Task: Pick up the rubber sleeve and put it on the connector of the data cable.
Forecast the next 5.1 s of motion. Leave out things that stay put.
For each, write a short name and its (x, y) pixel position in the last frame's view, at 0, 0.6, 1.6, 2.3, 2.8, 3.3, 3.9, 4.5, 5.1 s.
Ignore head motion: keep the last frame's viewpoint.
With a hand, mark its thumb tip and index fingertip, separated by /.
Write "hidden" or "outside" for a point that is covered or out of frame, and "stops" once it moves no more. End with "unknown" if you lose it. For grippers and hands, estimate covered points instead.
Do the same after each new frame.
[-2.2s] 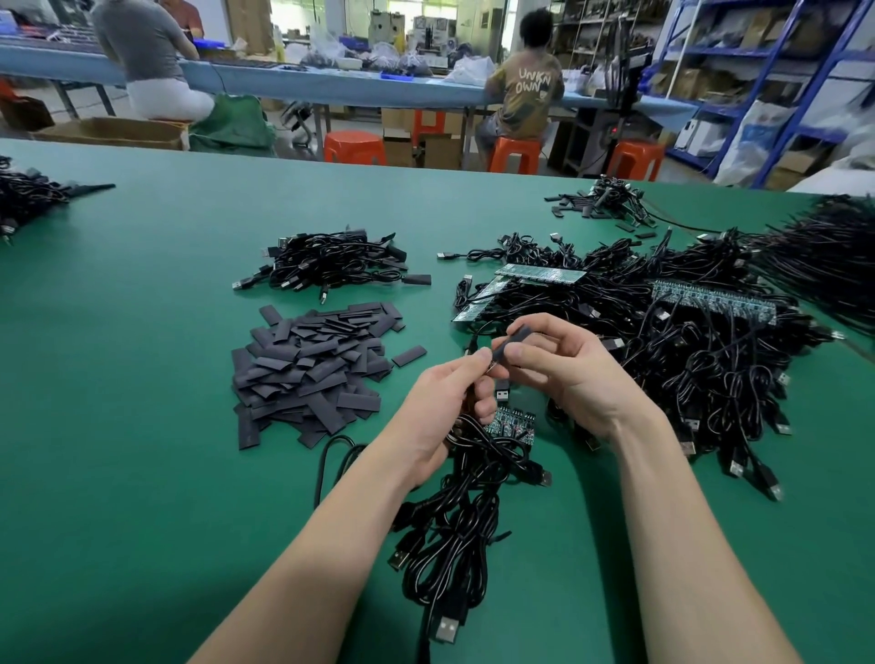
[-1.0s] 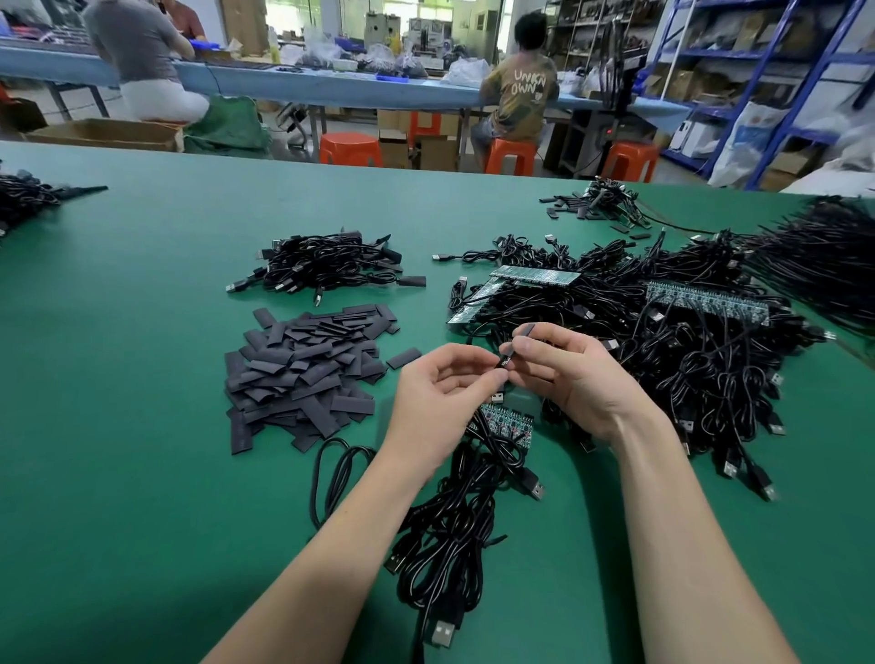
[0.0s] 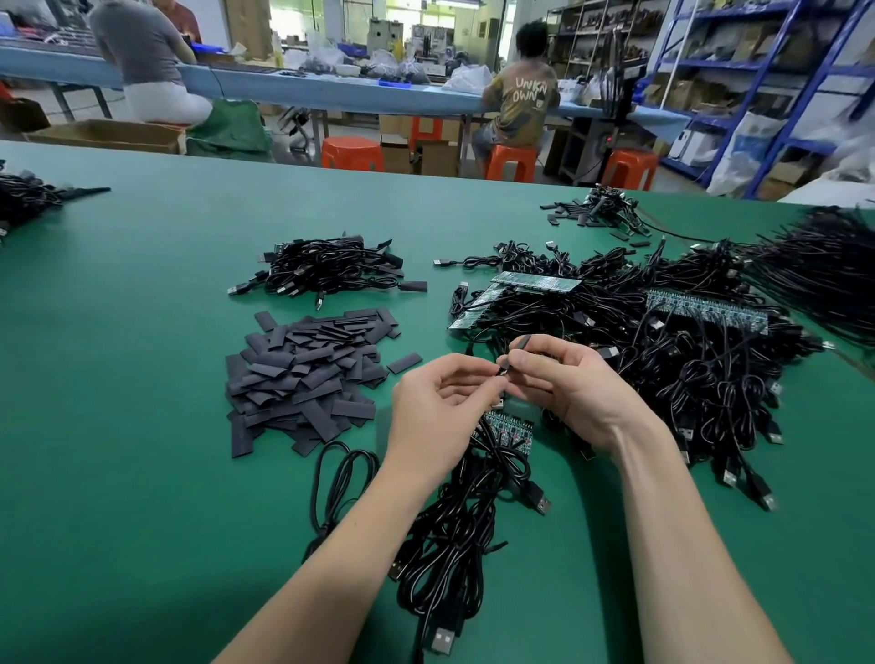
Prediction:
dark gray rubber sleeve: (518, 348) (500, 339) (496, 345) (500, 347) (501, 340) (502, 342) (502, 340) (513, 332) (514, 332)
left hand: (504, 385)/(499, 373) (497, 379)/(484, 374) (495, 378)/(483, 374) (497, 376)/(483, 371) (492, 372)/(489, 356) stops
right hand: (511, 360)/(507, 353) (498, 346)/(496, 319) (499, 343)/(496, 321) (501, 362)/(488, 358) (497, 355)/(487, 354) (497, 354)/(485, 356) (497, 356)/(484, 346) (509, 340)/(497, 337) (507, 342)/(495, 341)

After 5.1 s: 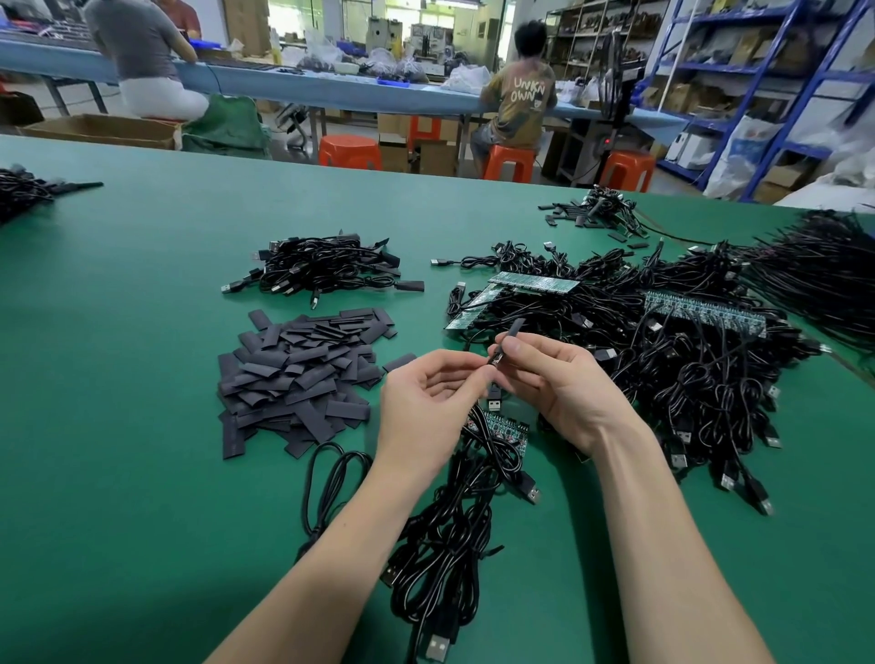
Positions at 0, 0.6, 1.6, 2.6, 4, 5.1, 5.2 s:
dark gray rubber sleeve: (511, 333) (514, 332) (524, 336) (513, 340) (515, 343) (520, 372) (521, 374)
right hand: (504, 343)/(492, 342) (509, 349)/(495, 340) (512, 347)/(501, 338) (503, 352)/(494, 337) (506, 359)/(497, 345) (501, 387)/(493, 364) (501, 389)/(493, 364)

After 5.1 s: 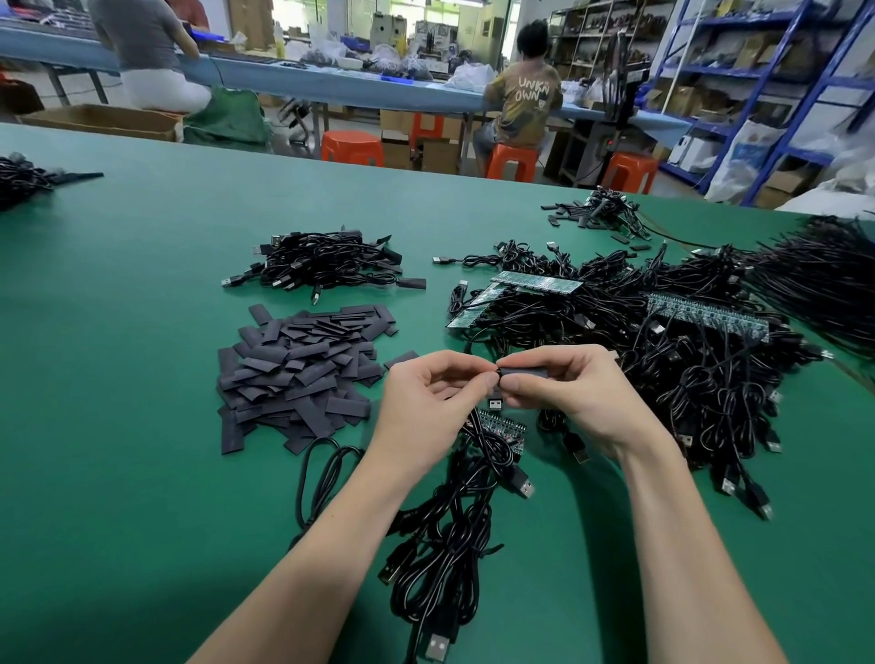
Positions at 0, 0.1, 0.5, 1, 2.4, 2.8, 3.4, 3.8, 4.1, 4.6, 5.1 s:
dark gray rubber sleeve: (522, 372) (523, 374) (528, 378) (524, 382) (491, 349) (489, 347) (483, 337) (484, 334) (485, 333) (502, 328) (424, 212)
coiled black USB data cable: (485, 444) (485, 444) (484, 443) (484, 448) (477, 432) (479, 430) (475, 431) (476, 430) (476, 431) (487, 431) (389, 252)
left hand: (491, 381)/(493, 370) (491, 382)/(492, 372) (493, 387)/(495, 376) (493, 392)/(497, 382) (481, 374)/(477, 366) (478, 370)/(474, 364) (469, 369)/(467, 360) (472, 371)/(471, 361) (470, 371)/(470, 362) (491, 369)/(494, 380) (401, 215)/(394, 210)
right hand: (503, 386)/(495, 363) (503, 389)/(495, 363) (511, 393)/(500, 368) (505, 399)/(495, 376) (502, 332)/(500, 316) (501, 331)/(501, 312) (476, 339)/(491, 310) (479, 339)/(489, 313) (482, 332)/(492, 311) (502, 321)/(511, 301) (490, 332)/(487, 327)

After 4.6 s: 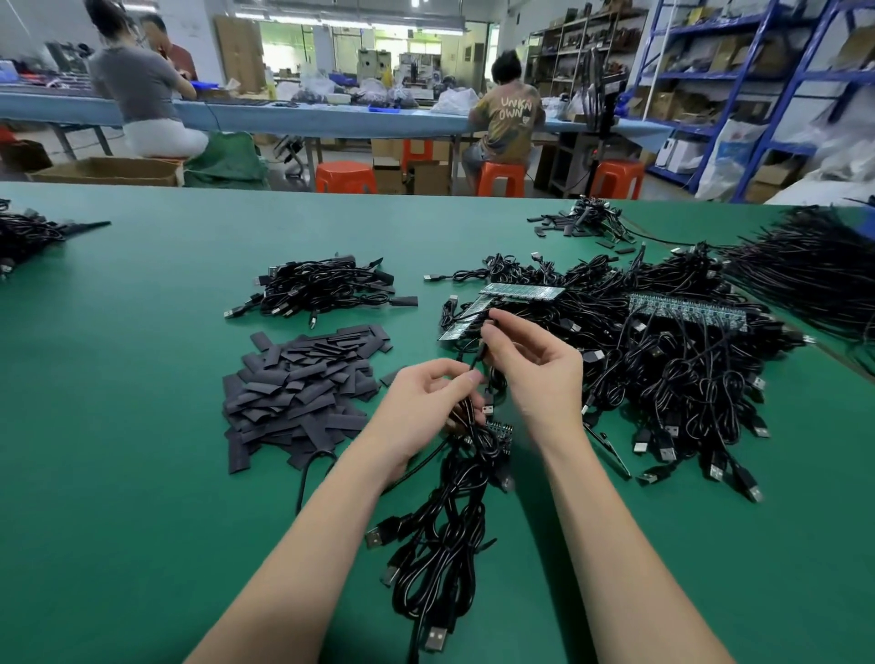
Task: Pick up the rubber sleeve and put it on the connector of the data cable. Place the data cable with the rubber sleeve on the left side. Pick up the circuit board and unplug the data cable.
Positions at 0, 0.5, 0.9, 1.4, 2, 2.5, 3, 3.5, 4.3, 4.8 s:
dark gray rubber sleeve: (485, 335) (409, 234) (397, 274) stops
coiled black USB data cable: (477, 434) (379, 274) (341, 274) (355, 282) stops
green circuit board with attached black cables: (496, 435) (496, 435) (496, 435) (478, 434) (435, 378) (442, 389) (447, 423) (477, 440) stops
coiled black USB data cable: hidden hidden hidden hidden (447, 460) (440, 456) (482, 440) (467, 471) stops
dark gray rubber sleeve: (390, 376) (390, 376) (390, 376) (390, 376) (390, 376) (390, 376) (390, 376) (390, 376) (394, 362) (526, 316)
left hand: (478, 376)/(482, 385) (387, 238)/(381, 234) (400, 287)/(384, 261) (469, 390)/(474, 395) (461, 380)/(462, 383) (461, 376)/(471, 384) (462, 385)/(471, 382) (461, 377)/(464, 381) (462, 387)/(473, 387) (459, 382)/(460, 379)
right hand: (485, 330)/(492, 310) (476, 340)/(473, 337) (475, 348)/(467, 345) (489, 426)/(489, 414) (454, 394)/(456, 383) (459, 376)/(460, 375) (481, 332)/(485, 319) (452, 332)/(449, 330) (400, 368)/(404, 357) (500, 329)/(520, 333)

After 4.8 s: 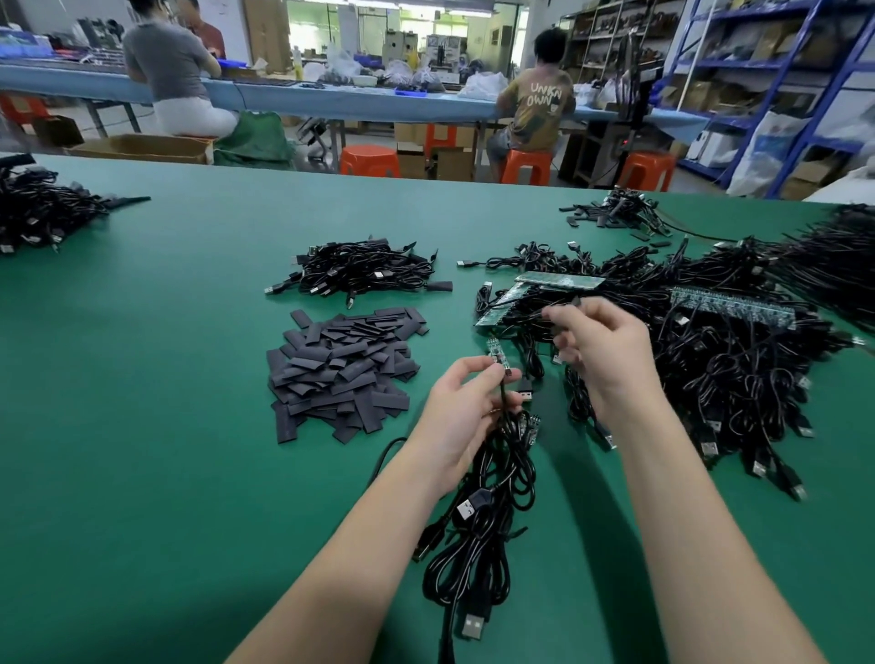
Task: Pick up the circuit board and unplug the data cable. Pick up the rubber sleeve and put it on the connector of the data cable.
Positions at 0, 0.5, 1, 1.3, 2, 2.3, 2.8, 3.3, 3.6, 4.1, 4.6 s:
dark gray rubber sleeve: (576, 304) (554, 331) (563, 333) (569, 333) (568, 333) (577, 340) (575, 346) (548, 345) stops
left hand: (501, 367)/(502, 365) (496, 363)/(506, 358) (517, 367)/(518, 358) (514, 373)/(516, 358) (520, 374)/(519, 362) (525, 380)/(528, 365) (527, 380)/(530, 366) (523, 374)/(520, 364) (522, 372)/(519, 363) (521, 372)/(519, 367) (519, 375)/(513, 366)
right hand: (546, 316)/(568, 321) (534, 342)/(533, 328) (555, 334)/(549, 326) (558, 335)/(557, 328) (561, 335)/(554, 324) (568, 340)/(560, 333) (567, 349)/(558, 338) (540, 348)/(532, 340) (537, 347)/(527, 340) (532, 350)/(521, 345) (535, 343)/(523, 343)

